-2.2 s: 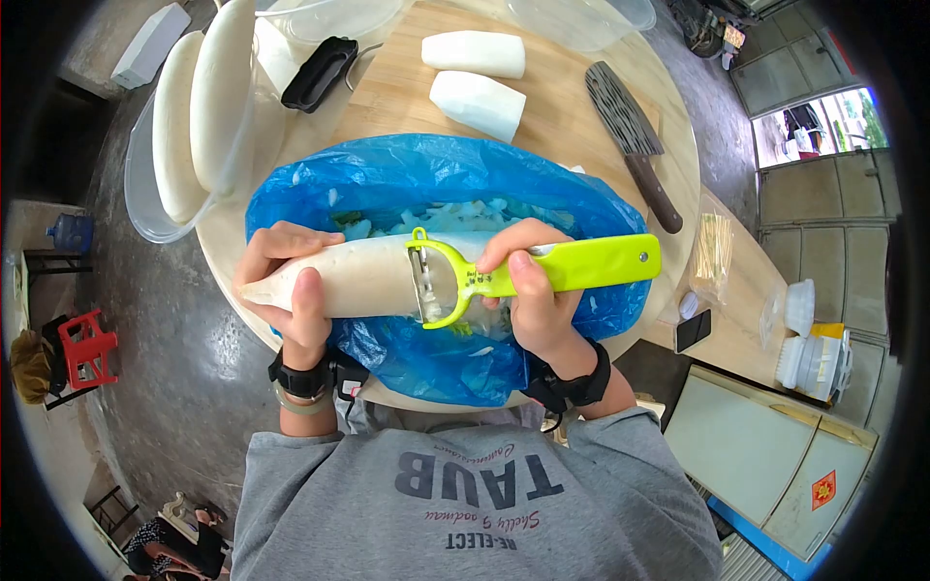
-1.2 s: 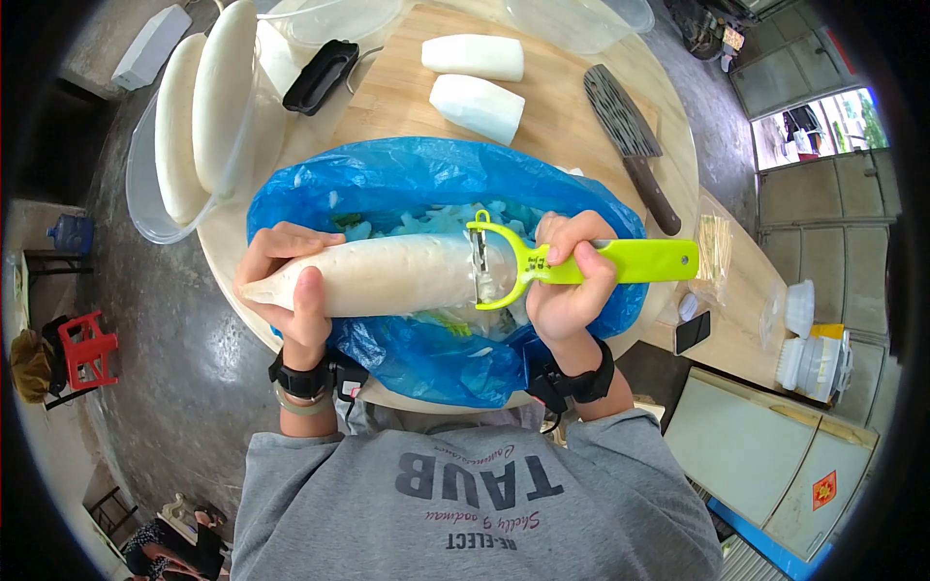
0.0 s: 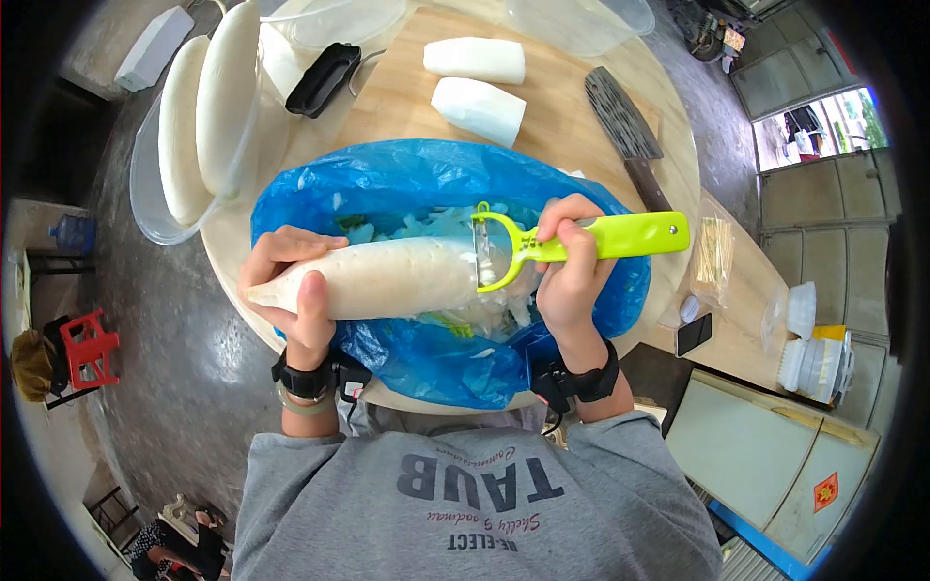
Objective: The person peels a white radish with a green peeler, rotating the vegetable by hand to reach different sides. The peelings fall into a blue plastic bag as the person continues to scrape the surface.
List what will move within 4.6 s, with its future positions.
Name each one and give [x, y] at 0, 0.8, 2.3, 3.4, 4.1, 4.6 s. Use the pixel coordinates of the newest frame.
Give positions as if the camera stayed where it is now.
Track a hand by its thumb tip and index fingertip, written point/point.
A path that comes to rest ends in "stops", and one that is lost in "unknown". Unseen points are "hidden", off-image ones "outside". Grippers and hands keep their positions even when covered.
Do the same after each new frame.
long white radish: [394, 277] [393, 284] [392, 292] [398, 291] [394, 296] hidden
green peeler: [578, 241] [563, 260] [533, 281] [580, 263] [539, 266] [592, 247]
left hand: [319, 273]/[318, 251] [322, 283]/[319, 256] [331, 306]/[321, 269] [338, 309]/[324, 272] [338, 316]/[326, 278] unknown
right hand: [561, 223]/[542, 238] [557, 243]/[532, 254] [511, 269]/[488, 283] [573, 242]/[552, 257] [524, 248]/[502, 262] [581, 228]/[561, 245]

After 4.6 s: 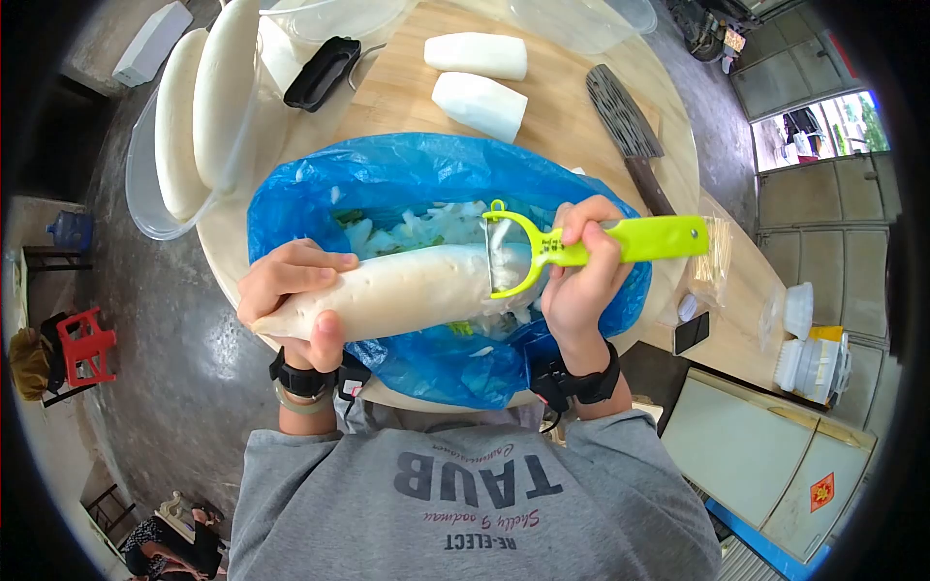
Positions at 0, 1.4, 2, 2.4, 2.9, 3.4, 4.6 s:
green peeler: [596, 244] [537, 261] [558, 252] [585, 236] [567, 242] [592, 243] [587, 224]
right hand: [585, 224]/[564, 241] [523, 253]/[498, 258] [549, 233]/[525, 250] [581, 219]/[555, 234] [567, 222]/[536, 234] [598, 217]/[567, 234] [583, 204]/[557, 221]

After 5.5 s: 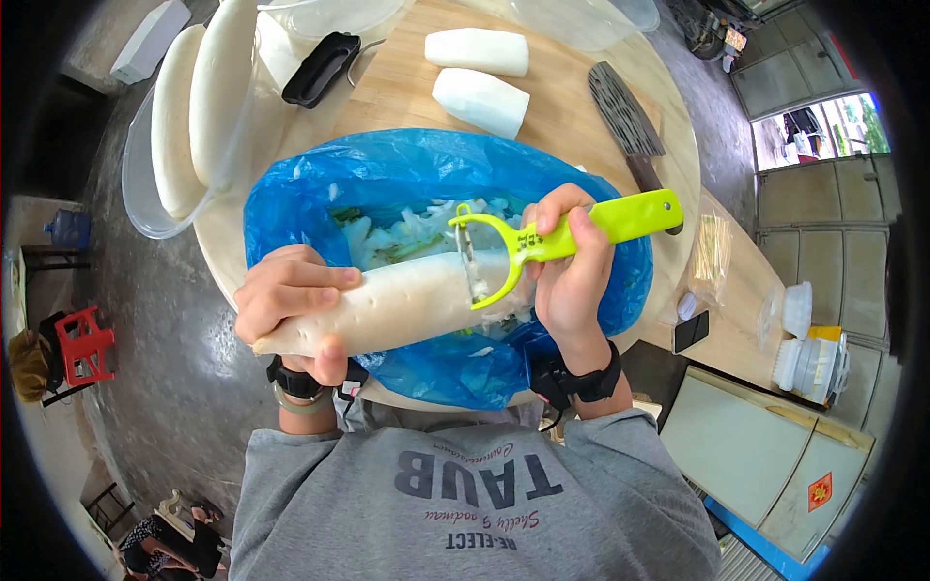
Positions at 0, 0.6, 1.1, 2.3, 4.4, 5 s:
long white radish: [400, 304] [399, 303] [398, 303] [412, 279] [448, 252] [408, 234]
green peeler: [570, 234] [579, 234] [540, 253] [605, 220] [610, 228] [574, 254]
left hand: [351, 344]/[331, 294] [352, 347]/[330, 295] [354, 344]/[332, 296] [349, 299]/[338, 253] [431, 285]/[422, 201] [376, 229]/[359, 193]
right hand: [573, 208]/[542, 228] [583, 209]/[557, 226] [523, 238]/[495, 254] [635, 202]/[599, 196] [623, 206]/[590, 211] [551, 246]/[535, 236]

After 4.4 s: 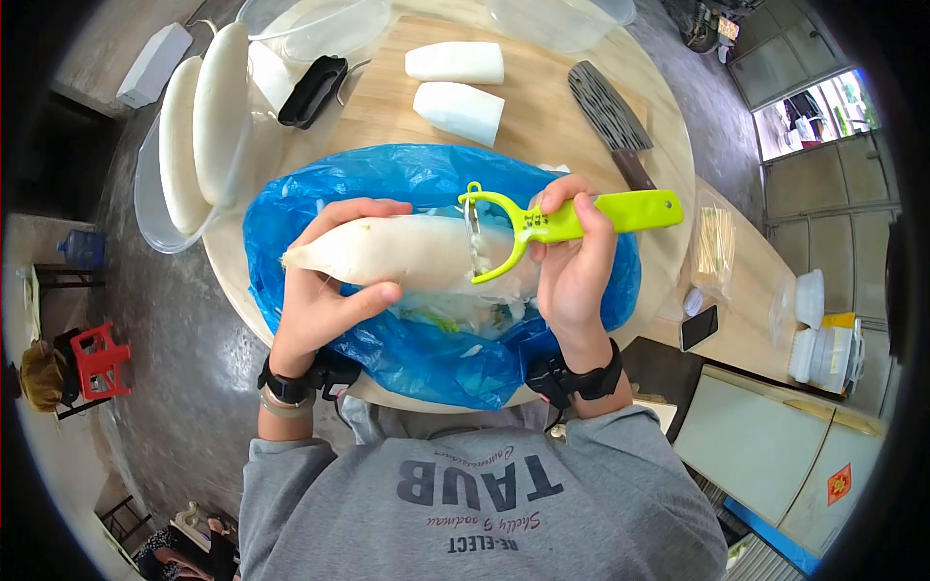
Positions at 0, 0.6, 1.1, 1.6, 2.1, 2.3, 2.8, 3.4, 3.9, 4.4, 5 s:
long white radish: [417, 253] [387, 239] [383, 242] [382, 243] [379, 246] stops
green peeler: [574, 219] [535, 246] [551, 247] [535, 230] [513, 239] [554, 226] [536, 239] [506, 257] [523, 245] [512, 256] [514, 262]
left hand: [402, 283]/[393, 209] [356, 236]/[342, 206] [356, 242]/[342, 209] [353, 247]/[342, 210] [351, 253]/[340, 213] stops
right hand: [585, 197]/[552, 205] [512, 241]/[497, 232] [531, 228]/[513, 232] [524, 212]/[504, 220] [494, 227]/[476, 231] [547, 203]/[527, 215] [521, 223]/[499, 229] [484, 250]/[464, 255] [470, 246]/[501, 218] [462, 264]/[498, 235] [466, 276]/[499, 244]

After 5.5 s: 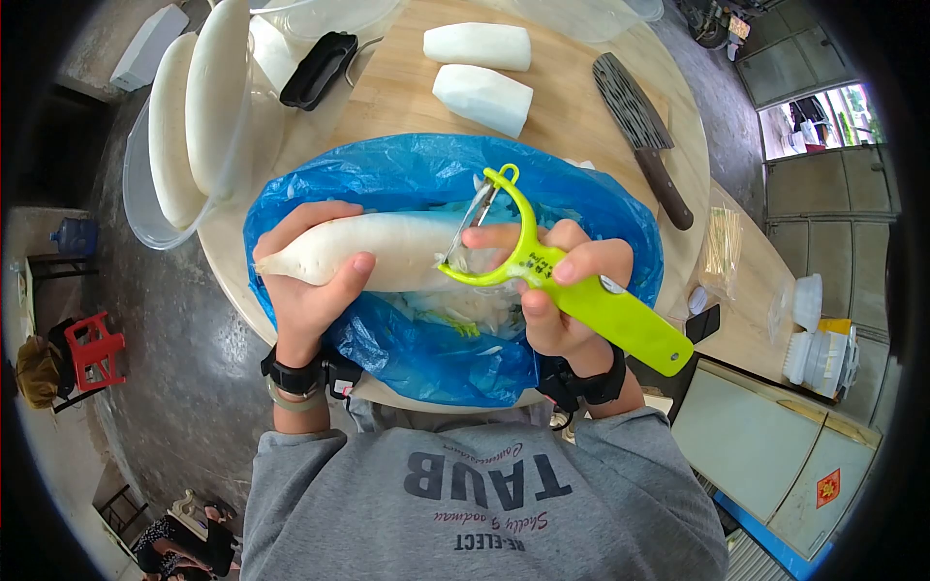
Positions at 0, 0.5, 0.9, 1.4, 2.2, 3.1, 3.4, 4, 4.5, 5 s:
green peeler: [568, 288] [569, 296] [563, 285] [557, 284] [544, 272] [558, 290] [558, 287] [580, 270] [560, 281] [577, 284]
right hand: [509, 302]/[556, 270] [524, 307]/[565, 278] [509, 306]/[550, 267] [502, 296]/[538, 261] [485, 281]/[503, 257] [516, 315]/[539, 277] [518, 311]/[546, 274] [544, 273]/[567, 248] [521, 263]/[517, 273] [529, 262]/[534, 259]

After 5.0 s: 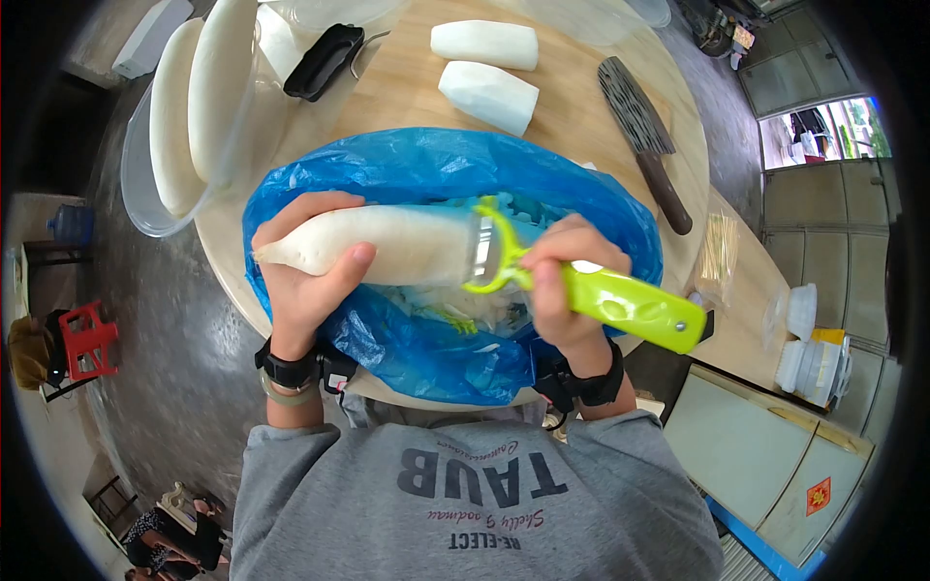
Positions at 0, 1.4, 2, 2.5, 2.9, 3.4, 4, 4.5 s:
long white radish: [400, 245] [397, 258] [398, 259] [397, 259] [399, 261] [406, 246] [418, 268] [414, 269]
green peeler: [580, 283] [554, 302] [556, 296] [587, 278] [591, 252] [611, 242] [613, 257] [569, 316]
left hand: [373, 248]/[355, 208] [375, 266]/[366, 216] [373, 269]/[364, 219] [375, 270]/[365, 216] [374, 273]/[364, 220] [369, 254]/[363, 204] [378, 287]/[381, 230] [374, 287]/[376, 234]
right hand: [532, 260]/[538, 257] [509, 296]/[502, 284] [515, 291]/[506, 277] [565, 262]/[551, 253] [574, 233]/[557, 234] [631, 226]/[602, 216] [654, 235]/[600, 245] [521, 307]/[517, 299]

